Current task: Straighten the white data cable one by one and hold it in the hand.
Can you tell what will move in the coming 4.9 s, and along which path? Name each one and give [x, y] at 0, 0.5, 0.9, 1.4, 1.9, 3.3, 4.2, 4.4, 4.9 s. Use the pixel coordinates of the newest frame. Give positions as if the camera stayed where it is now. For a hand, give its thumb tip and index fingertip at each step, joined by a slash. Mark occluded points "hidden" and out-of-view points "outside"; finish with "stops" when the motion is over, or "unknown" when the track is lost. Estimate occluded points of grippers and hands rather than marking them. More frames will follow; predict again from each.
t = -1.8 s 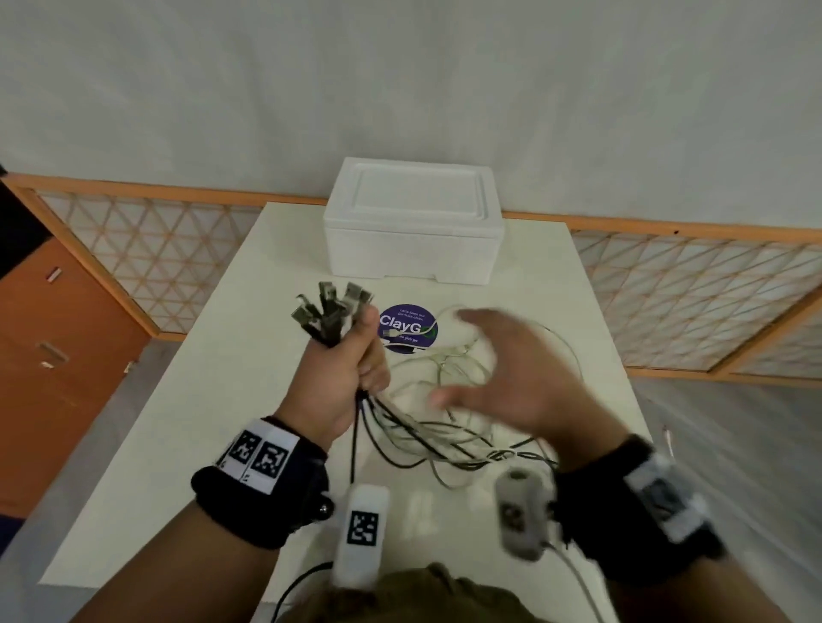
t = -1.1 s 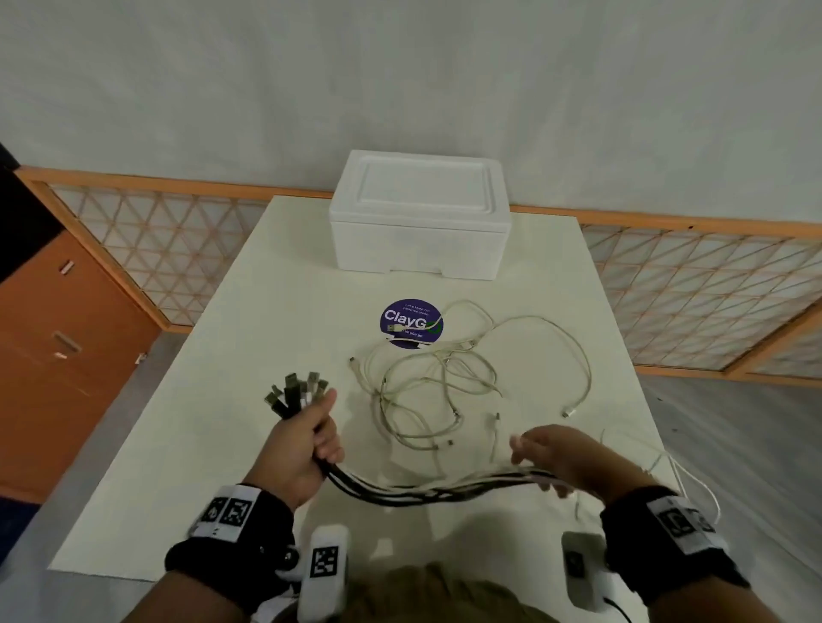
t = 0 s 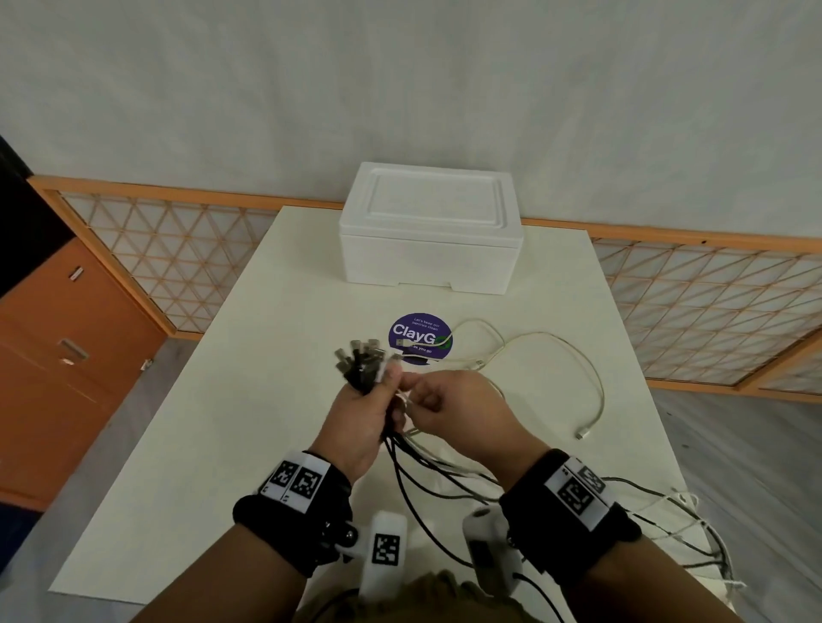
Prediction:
bundle of black and white data cables: [398, 452] [389, 450] [395, 429] [388, 453] [399, 431] [381, 449] [394, 547] [375, 541] [332, 501]
white data cable: [520, 337] [522, 335] [514, 343] [471, 330] [457, 346] [613, 449] hidden hidden hidden
white data cable: [460, 429] [460, 429] [460, 429] [460, 429] [460, 429] [460, 429] [460, 429] [460, 429] [381, 402]
left hand: [396, 362]/[411, 386] [410, 380]/[407, 368] [404, 340]/[407, 341] [412, 379]/[419, 373] [424, 363]/[428, 346] [365, 348]/[365, 373] [315, 459]/[295, 482] [321, 458]/[299, 471] [314, 416]/[301, 434]
right hand: [413, 409]/[418, 415] [418, 361]/[404, 359] [401, 395]/[402, 381] [437, 291]/[430, 291] [432, 344]/[428, 353] [393, 433]/[404, 361] [486, 529]/[500, 503] [447, 489]/[445, 469] [377, 462]/[384, 438]

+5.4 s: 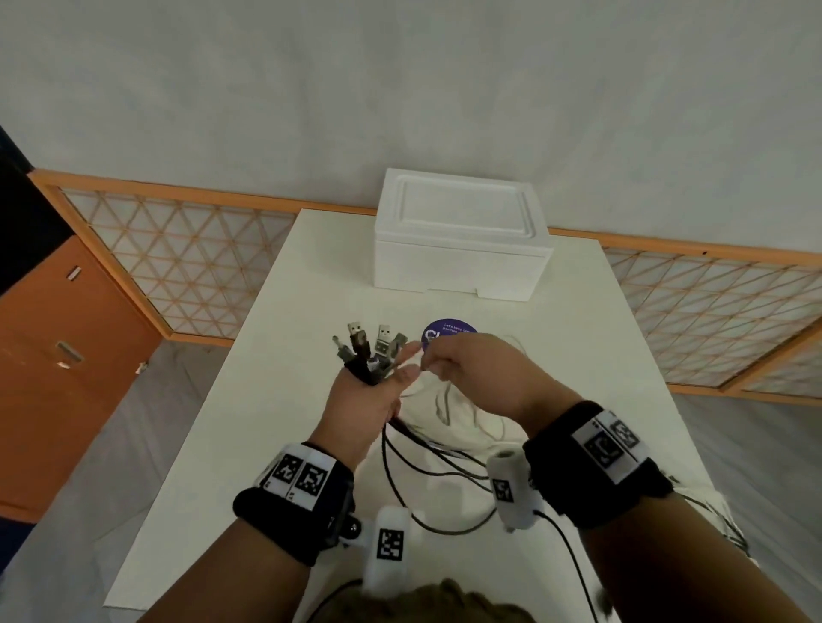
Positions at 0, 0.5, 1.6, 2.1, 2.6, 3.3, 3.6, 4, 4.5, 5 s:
bundle of black and white data cables: [405, 434] [405, 439] [389, 419] [364, 451] [381, 429] [385, 463] [398, 458] [388, 427] [394, 474] [364, 466]
white data cable: [450, 405] [480, 398] [413, 378] [454, 347] [414, 317] [628, 351] [663, 403] [602, 395] [579, 373] [569, 364]
white data cable: [531, 354] [531, 354] [531, 354] [531, 354] [531, 354] [531, 354] [531, 354] [531, 354] [531, 354] [487, 371]
left hand: [417, 362]/[418, 354] [406, 356]/[412, 364] [345, 326]/[344, 328] [283, 347]/[272, 366] [372, 346]/[348, 353] [339, 360]/[295, 376] [364, 336]/[347, 358] [280, 312]/[284, 338] [309, 407]/[299, 419] [306, 387]/[317, 400]
right hand: [437, 362]/[425, 368] [464, 365]/[458, 362] [427, 386]/[449, 403] [499, 335]/[503, 356] [446, 327]/[459, 336] [650, 371]/[674, 377] [517, 403]/[565, 324] [486, 466]/[482, 458] [467, 477]/[463, 412] [410, 405]/[378, 402]

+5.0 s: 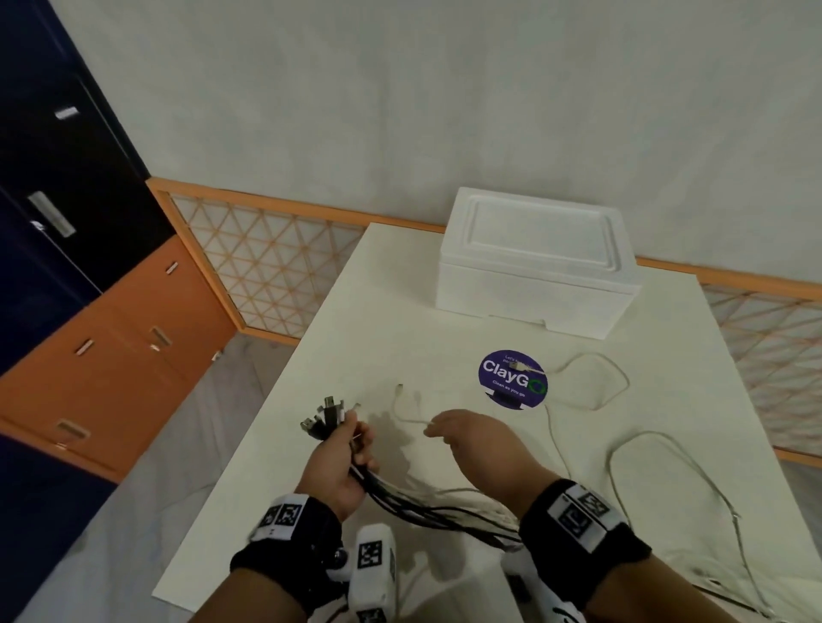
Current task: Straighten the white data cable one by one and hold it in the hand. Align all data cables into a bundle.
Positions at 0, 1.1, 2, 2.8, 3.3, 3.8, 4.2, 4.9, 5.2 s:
bundle of black and white data cables: [405, 506] [451, 509] [420, 495] [400, 457] [438, 467] [422, 408] [466, 419] [504, 459] [504, 446]
white data cable: [655, 434] [690, 459] hidden hidden hidden hidden hidden hidden hidden
white data cable: [550, 417] [698, 557] [650, 562] hidden hidden hidden hidden hidden hidden
left hand: [355, 412]/[364, 427] [467, 411]/[462, 402] [308, 383]/[314, 395] [299, 353]/[292, 397] [310, 388]/[305, 416] [461, 399]/[470, 396] [465, 412]/[465, 376] [505, 404]/[526, 426] [514, 408]/[526, 419]
right hand: [460, 448]/[427, 439] [486, 466]/[496, 467] [702, 463]/[729, 486] [472, 490]/[495, 491] [595, 515]/[620, 510] [431, 470]/[417, 424] [479, 438]/[479, 410] [512, 467]/[511, 469] [510, 453]/[516, 461]

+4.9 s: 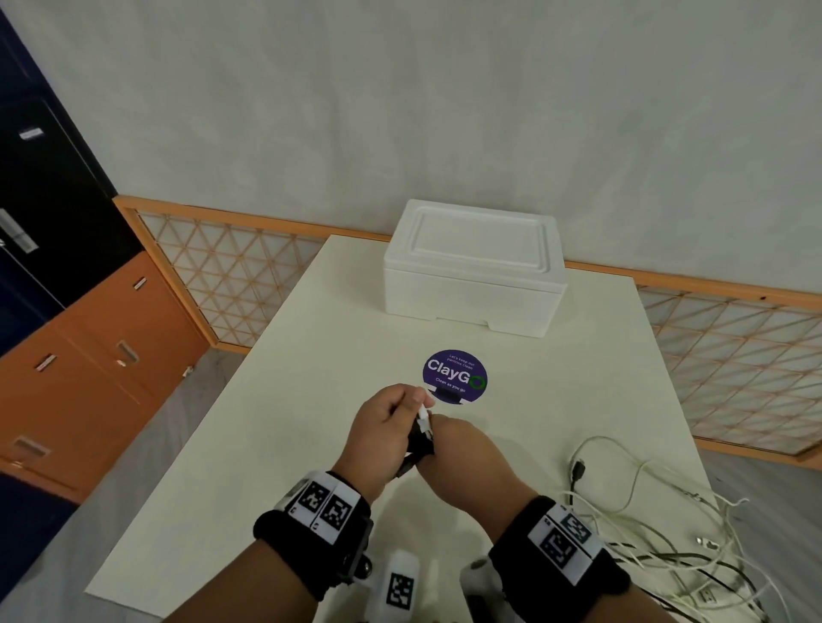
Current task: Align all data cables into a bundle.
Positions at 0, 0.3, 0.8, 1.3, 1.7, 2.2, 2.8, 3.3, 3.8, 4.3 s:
bundle of black and white data cables: [417, 439] [417, 427] [422, 429] [411, 436] [417, 422] [394, 438] [348, 376] [402, 346] [429, 268] [377, 107]
left hand: [417, 388]/[435, 407] [419, 389]/[435, 400] [420, 389]/[442, 385] [406, 379]/[441, 398] [432, 500]/[439, 423] [429, 480]/[446, 421] [277, 339]/[267, 353] [377, 342]/[376, 336] [374, 225]/[356, 228] outside
right hand: [427, 447]/[427, 449] [427, 435]/[433, 443] [424, 428]/[430, 432] [421, 435]/[414, 424] [406, 444]/[409, 442] [376, 491]/[357, 454] [415, 403]/[446, 415] [435, 396]/[434, 376] [506, 404]/[521, 401] [555, 513]/[554, 470]

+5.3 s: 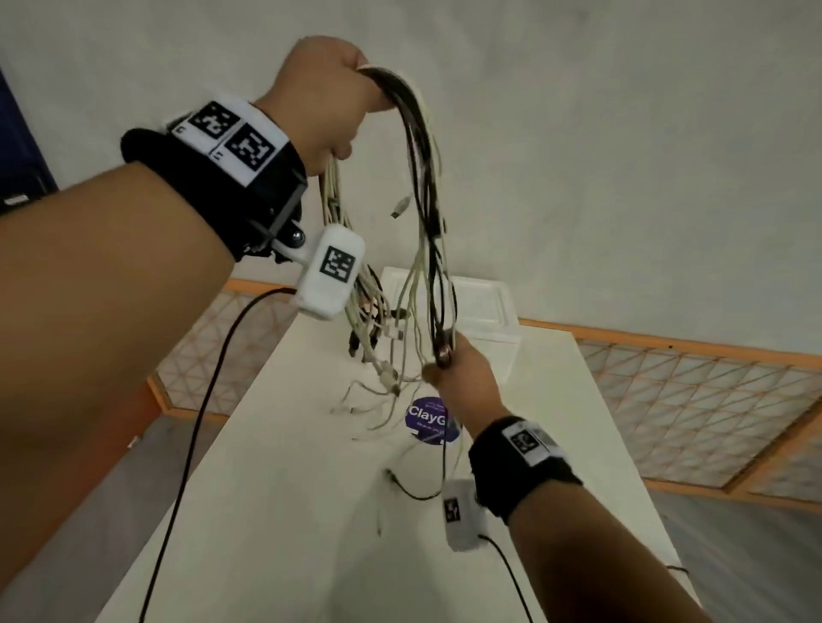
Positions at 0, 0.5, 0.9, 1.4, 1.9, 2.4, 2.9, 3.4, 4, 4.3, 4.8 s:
bundle of black and white data cables: [419, 154] [377, 148] [438, 230] [402, 318] [421, 359] [410, 373] [401, 347] [386, 346] [405, 332] [449, 363] [431, 387]
left hand: [397, 93]/[368, 91] [333, 86]/[313, 93] [427, 218]/[409, 224] [394, 343]/[396, 279] [396, 352]/[381, 351] [339, 333]/[336, 338] [357, 331]/[358, 334] [353, 312]/[355, 313] [377, 317]/[382, 322] [438, 353]/[440, 358] [364, 330]/[362, 338]
right hand: [425, 368]/[432, 356] [534, 550]/[543, 513] [411, 309]/[457, 248] [412, 326]/[422, 325] [445, 410]/[455, 385] [537, 503]/[546, 498] [525, 472]/[551, 422] [470, 507]/[458, 492] [575, 472]/[577, 446] [439, 399]/[451, 354] [610, 545]/[621, 540]

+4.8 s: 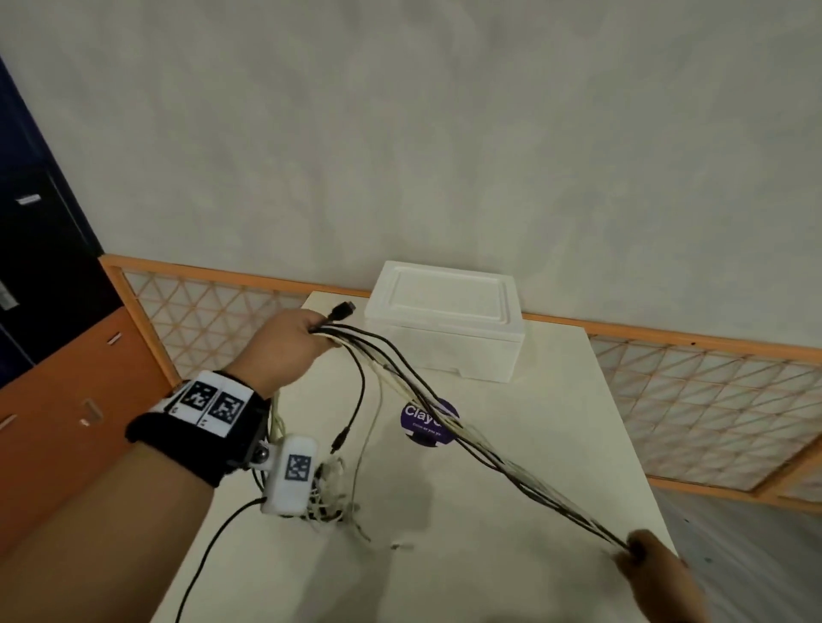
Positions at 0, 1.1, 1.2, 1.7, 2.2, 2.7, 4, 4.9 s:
bundle of black and white data cables: [417, 392] [441, 383] [453, 394] [432, 434] [399, 477] [392, 404] [364, 430] [377, 451]
left hand: [340, 334]/[337, 343] [379, 435]/[367, 434] [370, 436]/[358, 439] [392, 432]/[392, 435] [374, 480]/[371, 479] [415, 421]/[423, 440] [377, 416]/[385, 401] [380, 415]/[384, 414]
right hand: [610, 562]/[622, 557] [541, 389]/[516, 371] [590, 388]/[562, 369] [447, 455]/[436, 380] [381, 503]/[402, 492] [384, 423]/[378, 421] [360, 393]/[367, 370] [408, 398]/[409, 383]

